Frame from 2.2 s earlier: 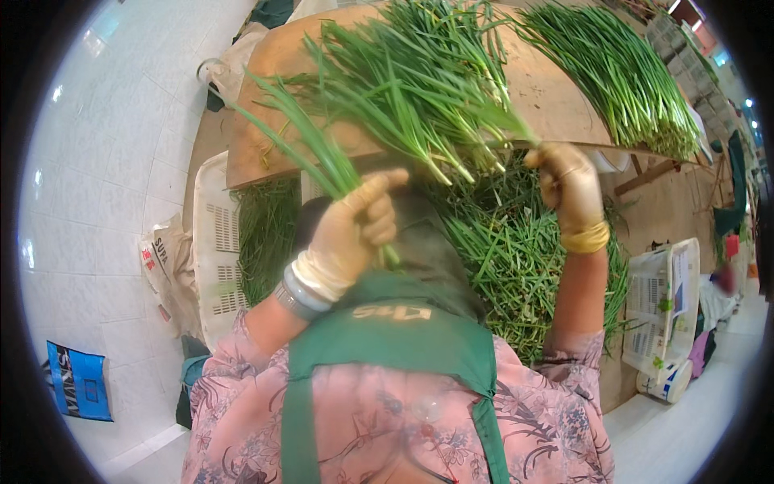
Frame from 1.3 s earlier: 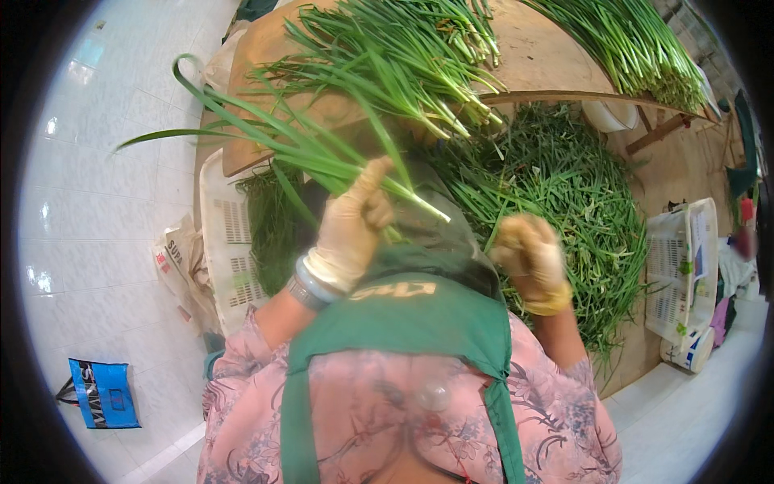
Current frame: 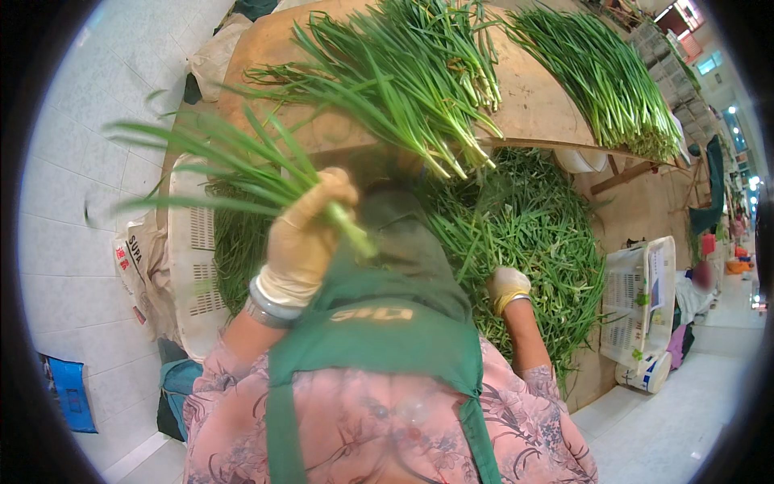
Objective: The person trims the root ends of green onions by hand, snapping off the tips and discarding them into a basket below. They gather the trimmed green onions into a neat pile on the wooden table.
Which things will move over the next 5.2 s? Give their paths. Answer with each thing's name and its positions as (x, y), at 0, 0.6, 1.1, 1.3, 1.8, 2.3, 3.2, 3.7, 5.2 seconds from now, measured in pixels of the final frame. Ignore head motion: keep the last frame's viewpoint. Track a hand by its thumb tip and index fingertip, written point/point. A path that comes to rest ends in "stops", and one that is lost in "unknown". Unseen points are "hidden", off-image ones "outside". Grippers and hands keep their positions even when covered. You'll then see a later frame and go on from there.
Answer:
bunch of green onions: (284, 184) (232, 152) (296, 151) (344, 161) (352, 172) (343, 173) (346, 169) (292, 168) (307, 174)
green onion stalk: hidden (404, 97) (407, 101) (383, 134) (395, 179) (397, 172) (373, 198) hidden hidden
green onion stalk: hidden hidden hidden hidden hidden hidden hidden (406, 124) (348, 187)
left hand: (324, 184)/(341, 181) (261, 147)/(294, 126) (331, 156)/(357, 148) (370, 174)/(385, 176) (397, 194)/(390, 208) (385, 202)/(384, 203) (378, 187)/(390, 202) (309, 169)/(330, 166) (343, 171)/(362, 178)
right hand: (483, 270)/(492, 273) (432, 150)/(446, 146) (412, 156)/(409, 167) (400, 214)/(392, 220) (530, 245)/(513, 247) (415, 225)/(404, 220) (448, 244)/(456, 253) (443, 174)/(462, 175) (499, 274)/(504, 262)

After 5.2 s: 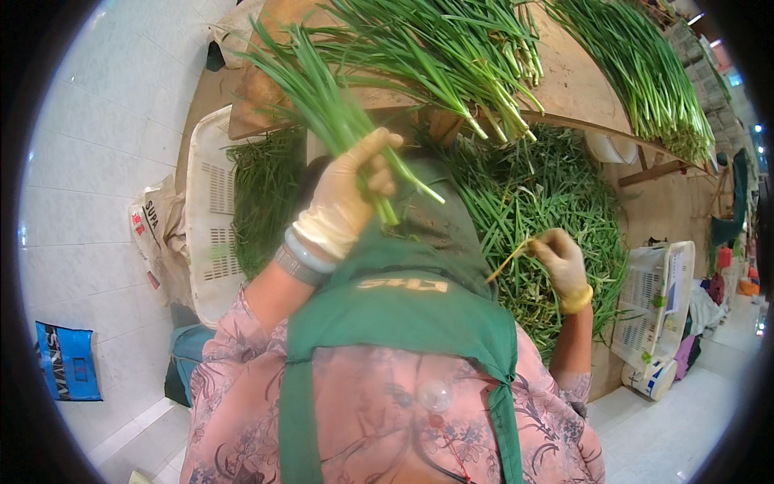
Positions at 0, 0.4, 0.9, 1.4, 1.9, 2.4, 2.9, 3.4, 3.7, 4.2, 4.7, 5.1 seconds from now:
bunch of green onions: (339, 131) (339, 118) (308, 121) (369, 123) (342, 132) (343, 139) (338, 152) (342, 144) (334, 144) (311, 143) (269, 130) (378, 141)
green onion stalk: (381, 148) (372, 133) hidden hidden hidden hidden hidden hidden hidden hidden hidden hidden
green onion stalk: hidden hidden (436, 80) (397, 133) (386, 138) (382, 149) (367, 146) (373, 146) (373, 158) hidden hidden hidden
green onion stalk: hidden hidden hidden hidden hidden hidden hidden hidden hidden hidden (543, 5) (423, 149)
left hand: (377, 130)/(397, 139) (379, 135)/(394, 143) (334, 124)/(354, 119) (413, 150)/(414, 160) (392, 143)/(406, 143) (393, 171)/(407, 145) (391, 173)/(402, 153) (395, 168)/(398, 162) (397, 168)/(399, 163) (353, 152)/(361, 145) (315, 128)/(339, 118) (423, 167)/(436, 159)
right hand: (527, 255)/(533, 243) (413, 191)/(412, 199) (473, 131)/(491, 129) (441, 195)/(443, 184) (495, 200)/(491, 196) (422, 199)/(416, 205) (495, 231)/(504, 227) (420, 184)/(416, 191) (439, 176)/(433, 183) (536, 222)/(548, 217) (580, 60)/(562, 87) (446, 213)/(442, 222)

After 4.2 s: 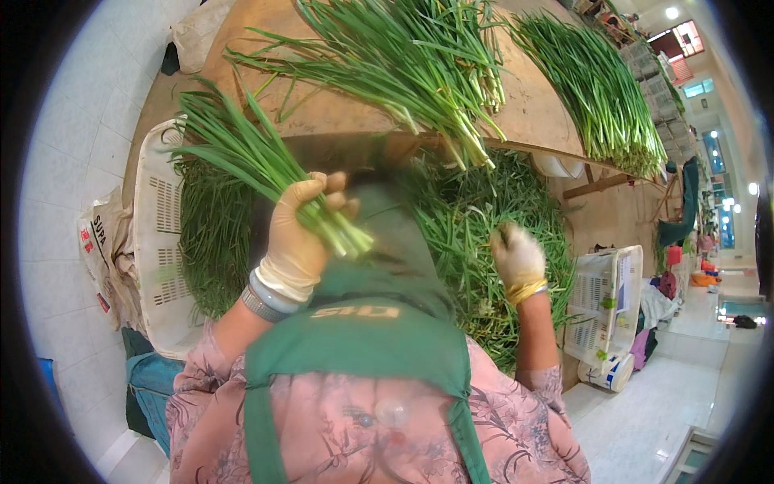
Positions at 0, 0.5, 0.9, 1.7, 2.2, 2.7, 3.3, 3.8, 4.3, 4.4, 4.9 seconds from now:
bunch of green onions: (272, 169) (230, 155) (341, 169) (254, 166) (251, 156) (336, 148) (328, 171) (317, 178) (328, 180) (313, 181) (306, 166)
green onion stalk: hidden (521, 38) (386, 177) hidden hidden hidden hidden hidden hidden hidden hidden
green onion stalk: hidden hidden hidden (430, 91) (434, 71) (374, 153) (362, 196) (360, 202) (365, 204) (353, 203) hidden
left hand: (315, 180)/(323, 172) (279, 155)/(305, 145) (387, 197)/(398, 187) (270, 186)/(307, 169) (290, 163)/(316, 154) (380, 180)/(379, 167) (362, 216)/(362, 200) (362, 209)/(364, 198) (365, 217)/(373, 201) (355, 211)/(360, 191) (309, 192)/(352, 186)
right hand: (491, 244)/(502, 237) (549, 94)/(529, 119) (409, 243)/(403, 250) (459, 151)/(471, 143) (492, 105)/(493, 110) (409, 226)/(409, 210) (398, 223)/(396, 219) (475, 270)/(466, 265) (395, 228)/(382, 237) (412, 230)/(401, 238) (480, 137)/(490, 131)

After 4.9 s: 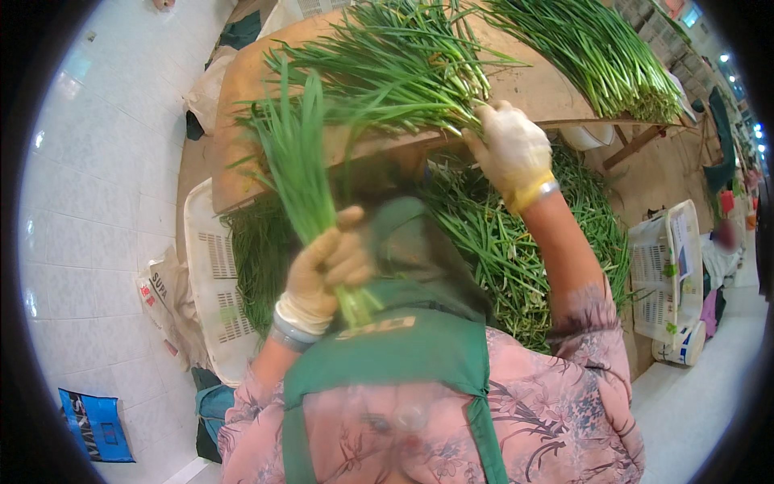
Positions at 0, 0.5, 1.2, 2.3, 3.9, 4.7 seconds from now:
bunch of green onions: (308, 200) (324, 192) (358, 198) (219, 191) (304, 186) (277, 186)
green onion stalk: (417, 103) (393, 163) (405, 218) hidden hidden hidden
left hand: (316, 221)/(354, 208) (367, 212)/(376, 208) (407, 225)/(402, 205) (260, 198)/(252, 147) (336, 198)/(342, 185) (316, 197)/(322, 173)
right hand: (474, 131)/(484, 122) (430, 231)/(424, 254) (496, 271)/(495, 262) (510, 206)/(514, 197) (380, 206)/(374, 218) (397, 157)/(407, 152)

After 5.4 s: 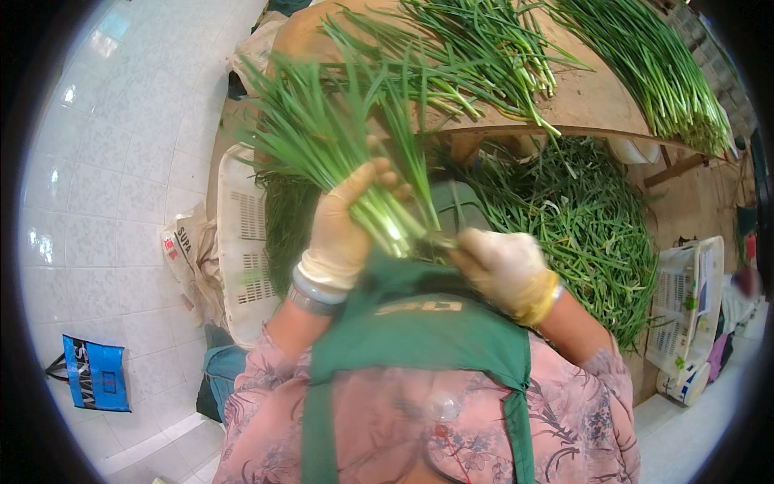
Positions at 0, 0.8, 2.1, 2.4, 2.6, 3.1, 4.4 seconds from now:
bunch of green onions: (333, 151) (306, 164) (327, 171) (321, 176) (307, 178) (371, 150) (350, 155)
green onion stalk: hidden (402, 162) (402, 162) (402, 162) (402, 162) (410, 144) (389, 154)
left hand: (369, 170)/(377, 145) (317, 185)/(348, 155) (363, 216)/(372, 188) (344, 201)/(364, 187) (343, 198)/(354, 182) (412, 184)/(405, 178) (394, 177)/(390, 170)
right hand: (466, 252)/(479, 248) (365, 132)/(359, 115) (479, 103)/(471, 121) (541, 215)/(544, 200) (439, 195)/(440, 185) (432, 193)/(436, 203) (418, 191)/(429, 183)

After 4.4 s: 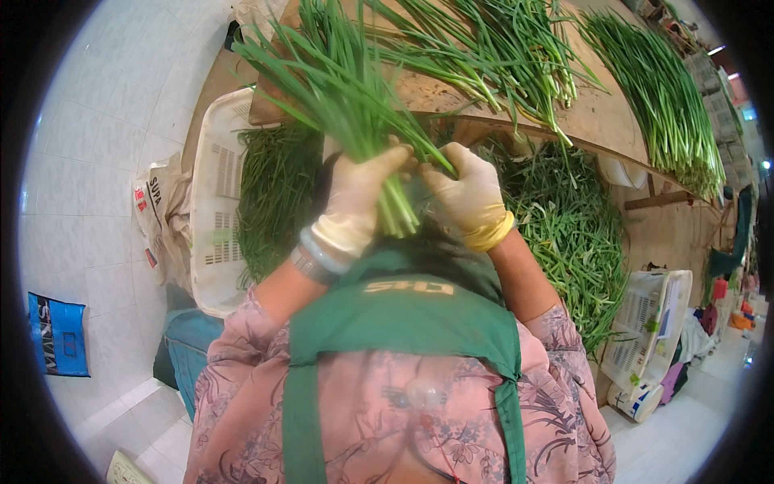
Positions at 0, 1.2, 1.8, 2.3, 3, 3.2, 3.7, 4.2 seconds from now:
bunch of green onions: (357, 121) (332, 131) (306, 114) (311, 122) (370, 138) (370, 141) (364, 139) (329, 120)
green onion stalk: hidden hidden (463, 48) (501, 34) (435, 152) (438, 159) (407, 140) hidden
left hand: (399, 152)/(396, 144) (385, 170)/(385, 144) (344, 123)/(349, 118) (353, 137)/(358, 124) (422, 173)/(410, 165) (421, 176)/(410, 168) (409, 179)/(411, 164) (362, 146)/(371, 121)
right hand: (423, 171)/(433, 164) (502, 167)/(495, 167) (493, 96)/(507, 101) (520, 63)/(505, 83) (517, 223)/(509, 229) (508, 231)/(522, 218) (429, 193)/(438, 203) (509, 203)/(521, 202)

